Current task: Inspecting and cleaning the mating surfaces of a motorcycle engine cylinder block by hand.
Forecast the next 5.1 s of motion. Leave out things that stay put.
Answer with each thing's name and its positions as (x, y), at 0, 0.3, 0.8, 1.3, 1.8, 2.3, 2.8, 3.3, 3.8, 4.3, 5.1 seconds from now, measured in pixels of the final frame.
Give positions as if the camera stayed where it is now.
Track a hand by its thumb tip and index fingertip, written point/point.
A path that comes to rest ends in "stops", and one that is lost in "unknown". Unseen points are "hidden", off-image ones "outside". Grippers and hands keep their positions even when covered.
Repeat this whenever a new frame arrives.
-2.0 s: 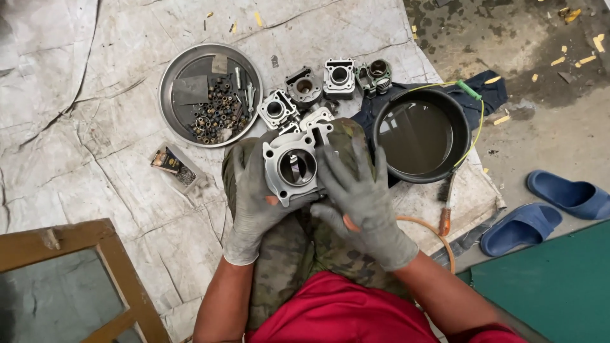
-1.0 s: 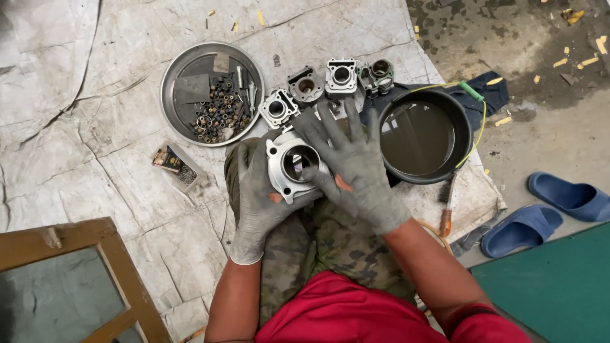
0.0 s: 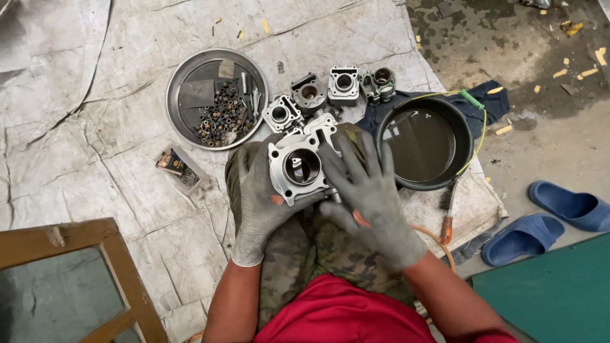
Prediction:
small gray sandpaper piece: (326, 152) (321, 139) (331, 165) (331, 157) (331, 157) (330, 172) (333, 162) (329, 148) (328, 151) (328, 153) (322, 147)
right hand: (316, 213)/(320, 156) (300, 190)/(318, 138) (289, 219)/(323, 166) (301, 208)/(322, 155) (296, 204)/(324, 158) (317, 198)/(321, 177) (339, 210)/(319, 166) (299, 197)/(324, 148) (324, 206)/(323, 159) (342, 197)/(326, 166) (321, 195)/(316, 151)

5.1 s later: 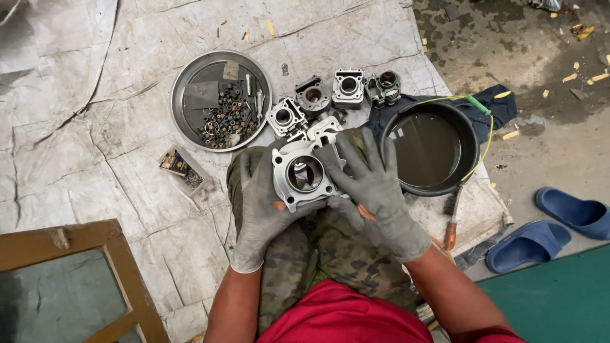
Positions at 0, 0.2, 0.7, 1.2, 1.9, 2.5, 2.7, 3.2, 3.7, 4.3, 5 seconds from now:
small gray sandpaper piece: (325, 155) (310, 137) (314, 133) (324, 156) (327, 151) (336, 184) (337, 185) (336, 168) (334, 162) (335, 160) (332, 175)
right hand: (324, 203)/(319, 160) (313, 174)/(302, 134) (314, 172)/(309, 136) (317, 199)/(318, 160) (334, 170)/(330, 158) (340, 212)/(335, 189) (338, 214)/(336, 191) (324, 221)/(334, 172) (325, 210)/(330, 173) (339, 178)/(335, 159) (341, 200)/(326, 179)

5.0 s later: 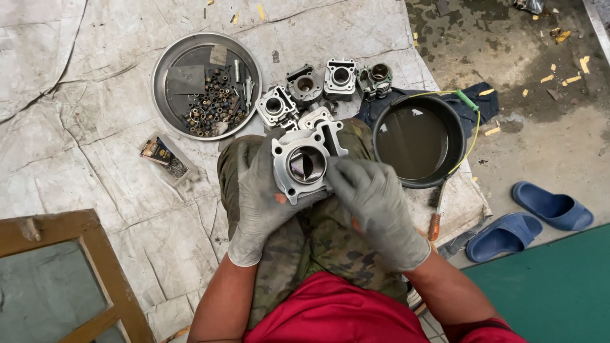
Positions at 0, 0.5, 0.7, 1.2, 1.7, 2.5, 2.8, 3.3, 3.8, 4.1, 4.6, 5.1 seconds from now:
small gray sandpaper piece: (334, 166) (333, 180) (339, 163) (334, 163) (335, 164) (334, 167) (333, 172) (336, 156) (323, 142) (327, 150) (337, 162) (325, 142)
right hand: (342, 191)/(327, 170) (349, 217)/(329, 177) (344, 179)/(343, 162) (302, 208)/(323, 165) (334, 188)/(332, 172) (301, 216)/(328, 166) (301, 223)/(324, 173) (327, 210)/(328, 156) (328, 186)/(314, 141) (343, 193)/(327, 164) (304, 217)/(326, 163) (306, 189)/(321, 136)

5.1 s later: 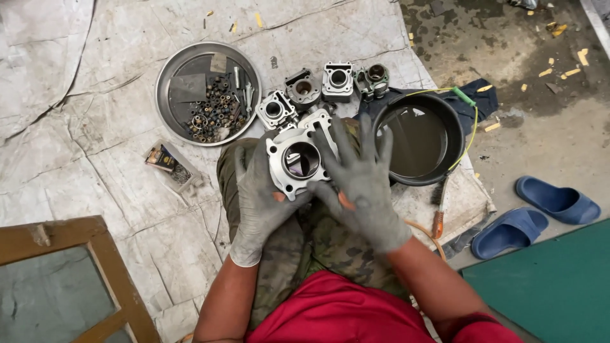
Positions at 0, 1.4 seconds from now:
right hand: (302, 185)/(314, 133) (358, 152)/(357, 138)

